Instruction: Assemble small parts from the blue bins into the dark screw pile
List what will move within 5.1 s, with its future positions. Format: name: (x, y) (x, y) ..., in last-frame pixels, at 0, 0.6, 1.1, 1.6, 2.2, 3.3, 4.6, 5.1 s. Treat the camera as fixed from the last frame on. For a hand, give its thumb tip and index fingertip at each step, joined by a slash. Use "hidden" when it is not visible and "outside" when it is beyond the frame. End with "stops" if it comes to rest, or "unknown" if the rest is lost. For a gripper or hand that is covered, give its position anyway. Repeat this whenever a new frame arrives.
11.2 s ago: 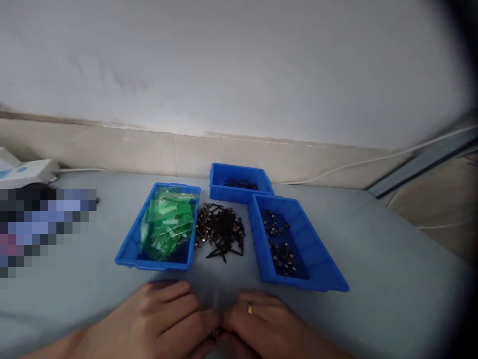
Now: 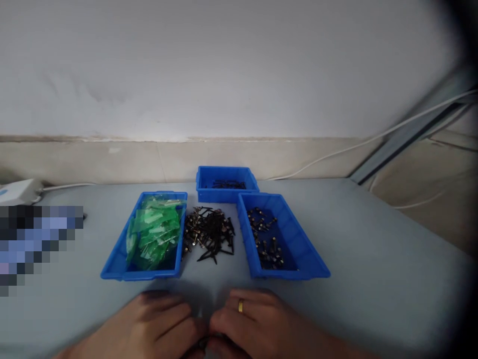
small metal screw and nut assembly: (205, 343) (204, 339) (202, 339) (202, 337) (203, 330) (203, 310) hidden hidden
right hand: (209, 336)/(217, 347) (208, 335)/(218, 353) (208, 337)/(221, 352) (210, 334)/(219, 348) (203, 354)/(214, 350) (211, 339)/(196, 334) (211, 327)/(206, 324) (203, 275)/(201, 274)

